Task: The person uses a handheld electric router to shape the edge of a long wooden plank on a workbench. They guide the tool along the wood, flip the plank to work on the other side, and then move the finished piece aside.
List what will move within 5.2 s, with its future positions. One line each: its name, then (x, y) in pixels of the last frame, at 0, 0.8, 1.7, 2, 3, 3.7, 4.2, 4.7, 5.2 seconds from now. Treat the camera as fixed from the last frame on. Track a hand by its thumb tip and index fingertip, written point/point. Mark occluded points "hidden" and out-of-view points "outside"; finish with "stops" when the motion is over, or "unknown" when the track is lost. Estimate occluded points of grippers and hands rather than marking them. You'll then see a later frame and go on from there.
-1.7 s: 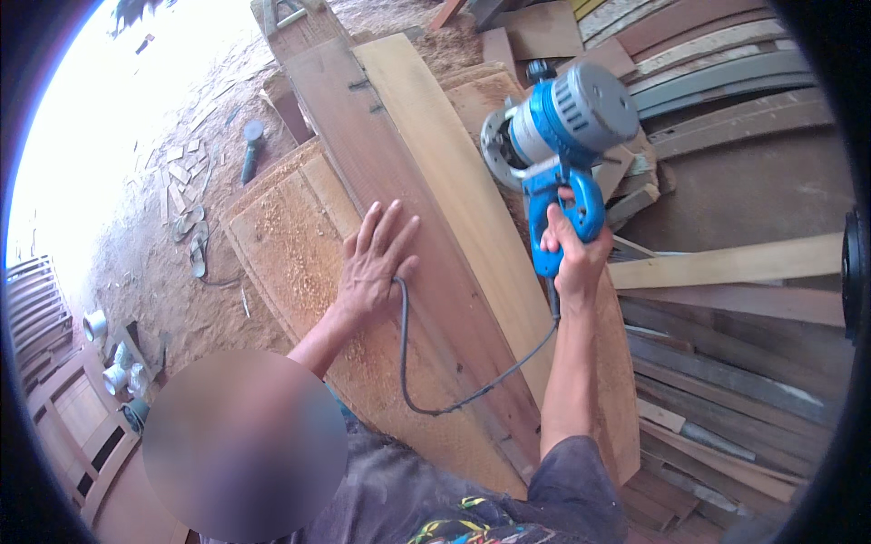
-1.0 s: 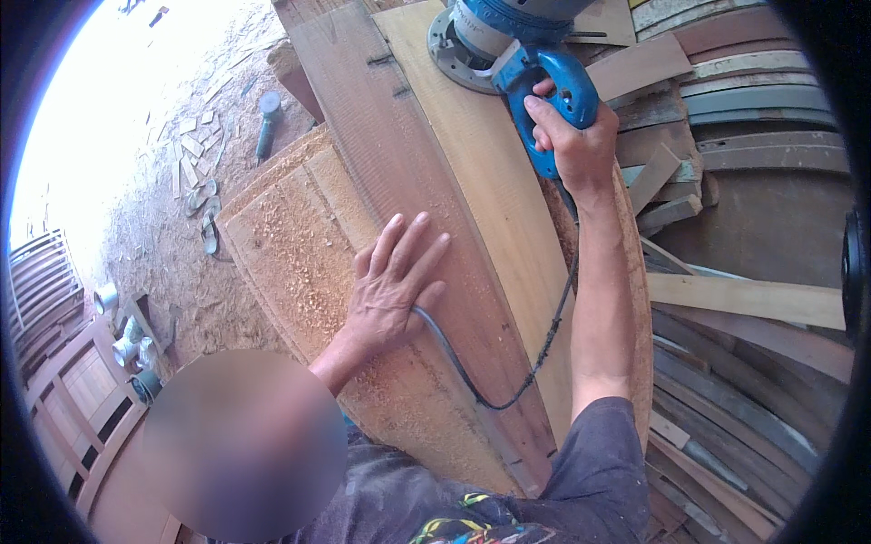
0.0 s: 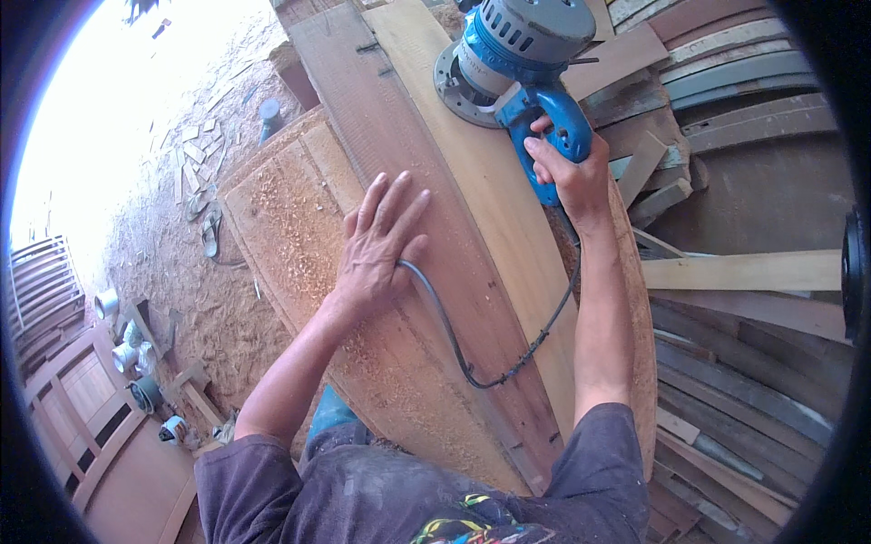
blue and silver electric router: (520, 54) (606, 261) (624, 428) (624, 450) (618, 495) (609, 509) (613, 514) stops
black power cord: (476, 384) (472, 466) (510, 525) (516, 534) (534, 542) outside outside outside outside
left hand: (422, 239)/(422, 193) (409, 386)/(395, 344) (472, 522)/(464, 495) (477, 533)/(473, 511) outside/(487, 541) outside outside outside outside
right hand: (531, 141)/(535, 132) (593, 331)/(600, 321) (605, 456)/(611, 446) (607, 473)/(611, 466) (605, 505)/(609, 499) (606, 515)/(610, 512) (603, 522)/(607, 520) (601, 533)/(603, 530) (600, 533)/(603, 530)

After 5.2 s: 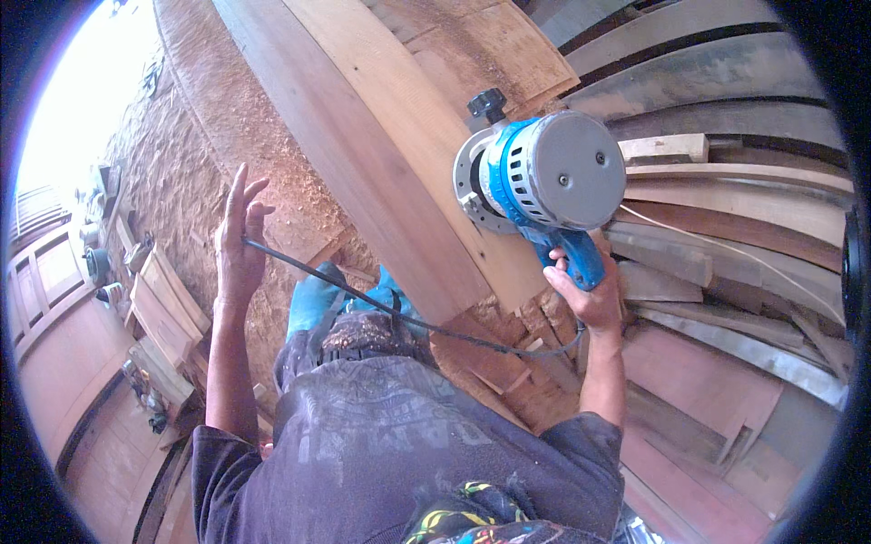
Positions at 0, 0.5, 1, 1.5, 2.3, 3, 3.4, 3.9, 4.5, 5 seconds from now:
blue and silver electric router: (547, 177) (525, 141) (486, 88) (436, 25) outside outside outside outside outside outside
black power cord: (429, 326) (389, 280) (361, 195) (351, 180) (312, 159) (300, 106) (277, 70) (235, 26) (229, 17) (214, 5)
left hand: (257, 203)/(244, 166) (217, 156)/(207, 125) (242, 69)/(233, 44) (273, 62)/(264, 36) (287, 73)/(276, 46) (280, 83)/(279, 55) (249, 83)/(272, 56) (200, 6)/outside outside outside
right hand: (549, 270)/(555, 257) (534, 237)/(540, 223) (502, 185)/(510, 170) (449, 105)/(458, 92) (391, 36)/(400, 26) outside outside outside outside outside

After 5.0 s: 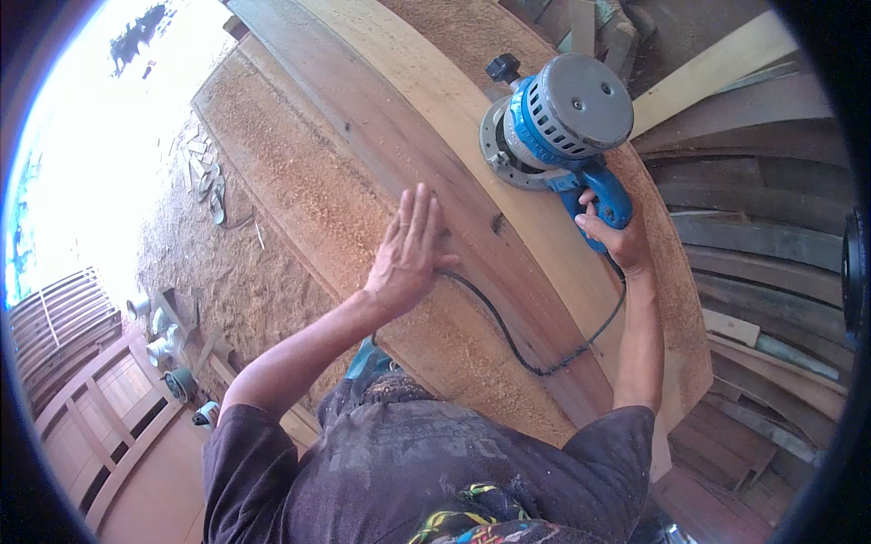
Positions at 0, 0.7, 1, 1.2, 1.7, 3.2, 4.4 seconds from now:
blue and silver electric router: (561, 122) (503, 57) (499, 47) (497, 38) (480, 23) outside outside
black power cord: (524, 363) (529, 341) (517, 334) (482, 309) (413, 159) (344, 108) (304, 158)
left hand: (452, 257)/(430, 200) (462, 277)/(442, 214) (446, 281)/(446, 221) (396, 236)/(410, 185) (308, 58)/(305, 28) (330, 61)/(341, 26) (334, 69)/(343, 30)
right hand: (580, 219)/(585, 204) (533, 144)/(537, 131) (527, 136)/(531, 122) (523, 123)/(528, 111) (511, 101)/(517, 90) outside outside

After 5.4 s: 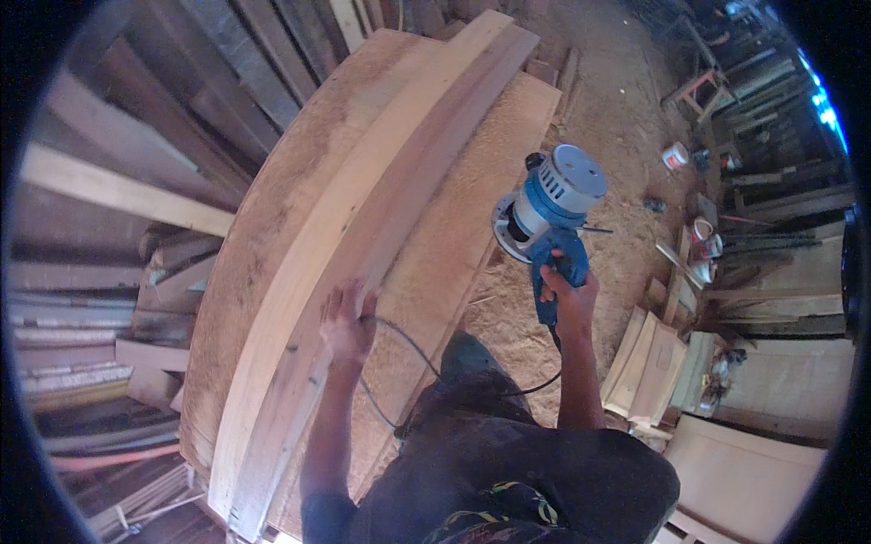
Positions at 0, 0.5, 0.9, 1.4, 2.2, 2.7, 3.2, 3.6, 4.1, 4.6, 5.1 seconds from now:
blue and silver electric router: (553, 207) (567, 203) (572, 177) (529, 88) (472, 37) (467, 38) (463, 49) (449, 74) (417, 116) (360, 194) (323, 268)
long reddish-brown plank: (370, 245) (380, 201) (358, 182) (361, 221) (406, 263) stops
long pale yellow plank: (324, 224) (334, 188) (312, 168) (318, 199) (301, 260) stops
black power cord: (456, 385) (462, 307) (468, 289) (446, 271) (429, 214) (424, 206) (416, 225) (358, 268) (352, 352) (331, 410) (326, 467)
left hand: (372, 292)/(359, 279) (394, 217)/(381, 186) (372, 194)/(361, 170) (332, 236)/(321, 219) (334, 240)/(326, 226) (337, 235)/(329, 221) (328, 233)/(324, 216) (310, 369)/(333, 369) (332, 475)/(337, 471) (338, 527)/(346, 525) outside
right hand: (545, 267)/(555, 253) (553, 245)/(563, 239) (561, 219)/(569, 214) (523, 130)/(531, 124) (461, 68)/(470, 64) (449, 62)/(459, 60) (439, 77)/(450, 72) (420, 105)/(431, 101) (387, 157)/(399, 148) (332, 235)/(346, 215) (305, 301)/(320, 279)

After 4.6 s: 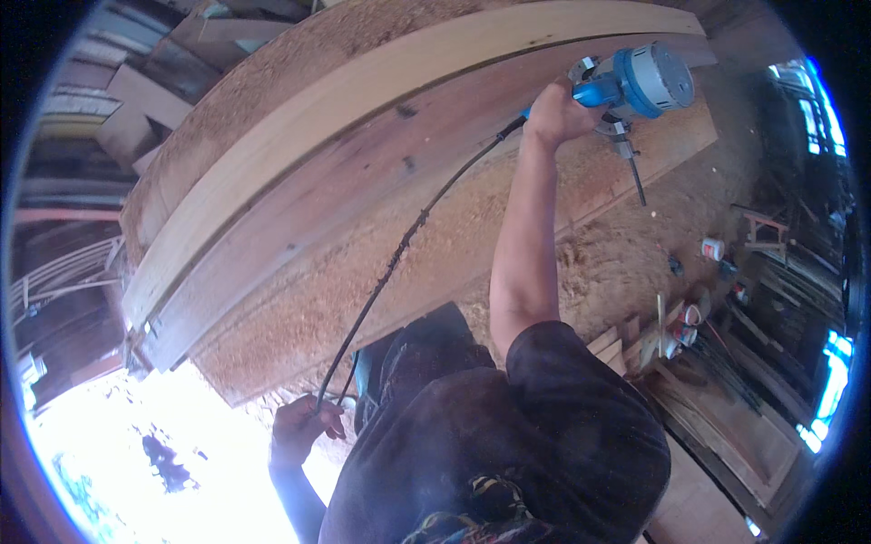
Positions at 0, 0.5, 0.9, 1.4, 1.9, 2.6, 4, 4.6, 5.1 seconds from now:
blue and silver electric router: (634, 82) (573, 99) (506, 138) (506, 156) (435, 208) (299, 294) (181, 384) (179, 386) (184, 380)
black power cord: (401, 248) (344, 320) (274, 353) (278, 363) (238, 349) (229, 357) (212, 376) (192, 362) (182, 359)
left hand: (329, 415)/(337, 413) (292, 439)/(301, 434) (267, 457)/(275, 451) (246, 451)/(253, 446) (210, 443)/(216, 438) (185, 433)/(190, 430) (193, 401)/(198, 398) (194, 400)/(199, 395) (201, 409)/(208, 406)
right hand: (566, 79)/(594, 78) (498, 106)/(536, 102) (416, 143)/(466, 131) (431, 147)/(446, 151) (353, 204)/(394, 196) (268, 275)/(281, 278) (175, 375)/(179, 378) (168, 376)/(174, 379) (173, 370)/(179, 372)

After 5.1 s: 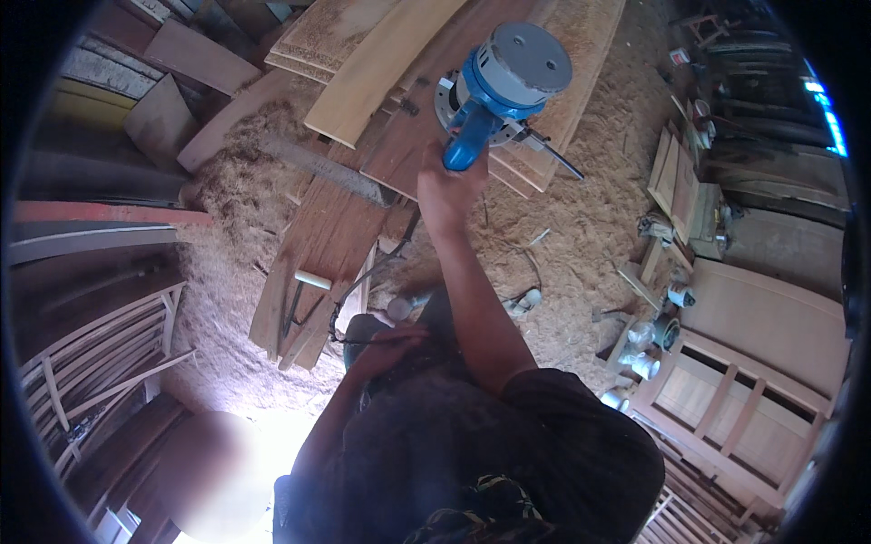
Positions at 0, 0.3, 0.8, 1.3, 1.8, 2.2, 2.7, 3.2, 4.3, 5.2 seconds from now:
blue and silver electric router: (504, 82) (511, 66) (523, 45) (532, 24) (546, 9) outside outside outside outside outside
black power cord: (357, 283) (366, 263) (401, 268) (443, 207) (459, 169) (466, 145) (452, 134) (466, 104) (504, 105) (504, 105)
left hand: (416, 341)/(423, 332) (460, 327)/(464, 325) (506, 324)/(506, 315) (577, 209)/(588, 208) (571, 137)/(568, 134) (571, 134)/(568, 123) (536, 129)/(532, 114) (503, 84)/(496, 69) (489, 73)/(473, 44) (489, 78)/(475, 46)
right hand: (437, 146)/(457, 130) (446, 123)/(466, 110) (460, 94)/(477, 83) (472, 68)/(487, 60) (492, 46)/(506, 41) (505, 25)/(518, 21) (515, 12)/(527, 7) outside outside outside

